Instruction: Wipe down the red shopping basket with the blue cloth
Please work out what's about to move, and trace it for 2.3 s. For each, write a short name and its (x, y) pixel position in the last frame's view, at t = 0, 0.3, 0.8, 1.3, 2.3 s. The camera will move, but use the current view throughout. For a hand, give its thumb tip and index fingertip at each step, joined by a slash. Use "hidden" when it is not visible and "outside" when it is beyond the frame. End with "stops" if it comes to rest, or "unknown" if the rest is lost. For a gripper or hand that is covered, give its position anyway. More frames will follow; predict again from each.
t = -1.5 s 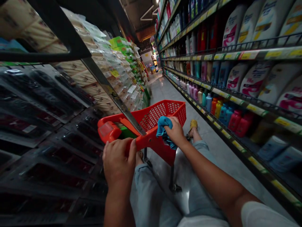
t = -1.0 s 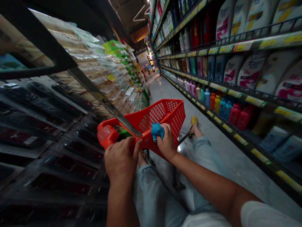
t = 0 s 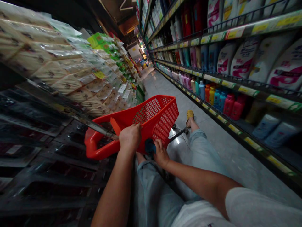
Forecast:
red shopping basket cart: (144, 125) (145, 124) (149, 120) (147, 121) (143, 129)
blue cloth: (150, 147) (159, 161) (162, 146) (164, 140) (175, 130)
left hand: (140, 128)/(139, 130) (140, 126)/(139, 129) (141, 123)/(142, 127) (140, 125)/(139, 126) (137, 129)/(133, 137)
right hand: (154, 155)/(151, 144) (161, 154)/(159, 147) (163, 138)/(164, 131) (165, 134)/(166, 129) (178, 125)/(179, 121)

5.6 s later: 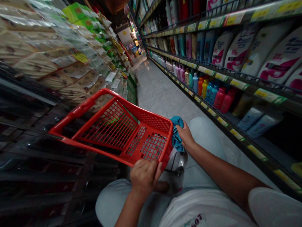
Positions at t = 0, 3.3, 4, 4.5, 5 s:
red shopping basket cart: (130, 134) (122, 141) (109, 141) stops
blue cloth: (177, 132) (156, 143) hidden hidden (151, 127)
left hand: (160, 163)/(158, 167) (109, 154)/(95, 145) (109, 163)/(100, 147) (110, 163)/(103, 148) (110, 163)/(94, 150)
right hand: (176, 126)/(174, 122) (152, 136)/(151, 141) unknown

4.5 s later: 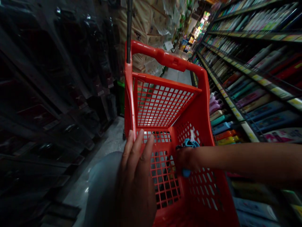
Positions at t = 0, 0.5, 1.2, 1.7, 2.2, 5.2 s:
red shopping basket cart: (166, 136) (168, 140) (166, 139) (168, 149) (168, 154) (172, 141)
blue cloth: hidden (174, 134) (162, 133) (157, 155) (162, 222) (210, 146)
left hand: (140, 171)/(153, 140) (143, 172)/(147, 138) (143, 175)/(134, 140) (146, 174)/(138, 138) (145, 173)/(133, 139) (153, 217)/(140, 210)

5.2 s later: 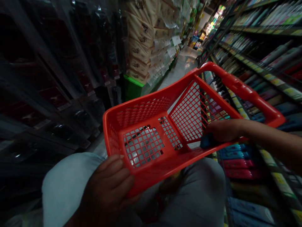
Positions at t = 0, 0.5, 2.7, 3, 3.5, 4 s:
red shopping basket cart: (168, 129) (171, 124) (228, 155) (223, 134) outside (294, 205)
blue cloth: (207, 141) (217, 143) (239, 147) hidden outside outside
left hand: (142, 189)/(133, 184) (111, 151)/(113, 144) outside/(192, 162) (174, 180)/(176, 142) unknown
right hand: (216, 142)/(210, 146) (229, 149)/(218, 144) (256, 147)/(243, 147) unknown

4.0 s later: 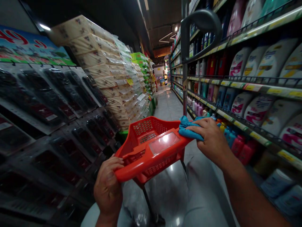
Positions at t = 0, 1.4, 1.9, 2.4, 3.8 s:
red shopping basket cart: (152, 146) (153, 144) (149, 147) (140, 145) (141, 139)
blue cloth: (191, 128) (181, 152) (171, 135) (160, 141) (175, 146)
left hand: (112, 174)/(124, 170) (121, 175)/(130, 171) (120, 159)/(122, 159) (102, 157)/(106, 158) (140, 144)/(138, 145)
right hand: (201, 137)/(185, 129) (183, 154)/(181, 145) (171, 144)/(167, 133) (160, 151)/(159, 141) (178, 141)/(182, 138)

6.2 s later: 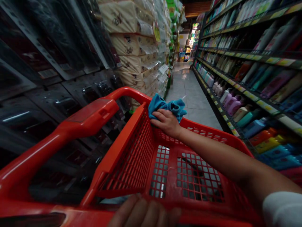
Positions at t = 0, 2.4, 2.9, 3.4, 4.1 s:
red shopping basket cart: hidden (167, 166) (165, 165) (163, 163) (176, 159)
blue cloth: (165, 108) (152, 150) (148, 175) (160, 143) (174, 180)
right hand: (154, 122)/(148, 122) (153, 140)/(150, 136) (149, 194)/(144, 189) (162, 150)/(159, 149) (185, 198)/(180, 197)

